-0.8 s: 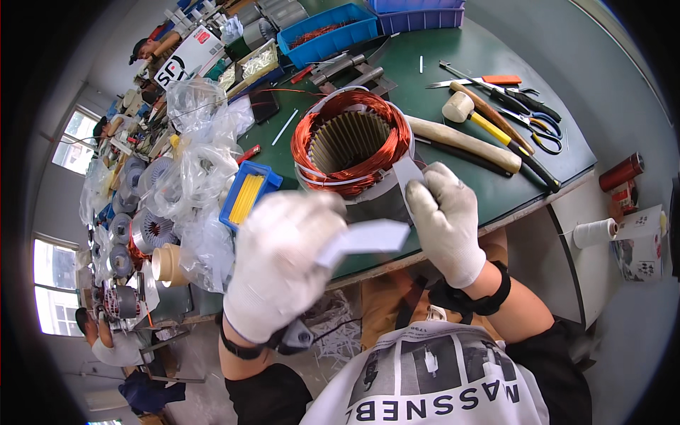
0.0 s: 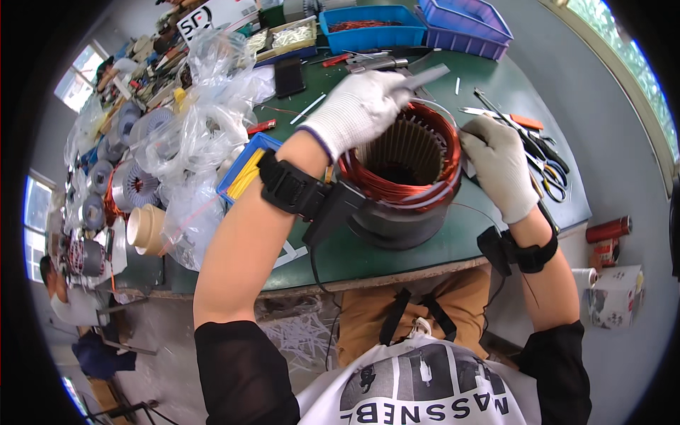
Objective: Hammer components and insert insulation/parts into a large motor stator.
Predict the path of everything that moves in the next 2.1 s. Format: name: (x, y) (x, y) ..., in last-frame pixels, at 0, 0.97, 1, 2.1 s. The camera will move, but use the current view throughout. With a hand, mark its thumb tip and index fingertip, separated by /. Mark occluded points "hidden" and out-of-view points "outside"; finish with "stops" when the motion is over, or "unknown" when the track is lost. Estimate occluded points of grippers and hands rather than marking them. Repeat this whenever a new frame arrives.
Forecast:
white insulation paper strip: (419, 80) (397, 42) (391, 31) hidden
left hand: (410, 92)/(404, 94) (422, 62)/(421, 73) (417, 47)/(423, 63) (399, 97)/(402, 99)
right hand: (463, 136)/(459, 138) (468, 132)/(461, 132) (470, 131)/(462, 132) (468, 124)/(463, 125)

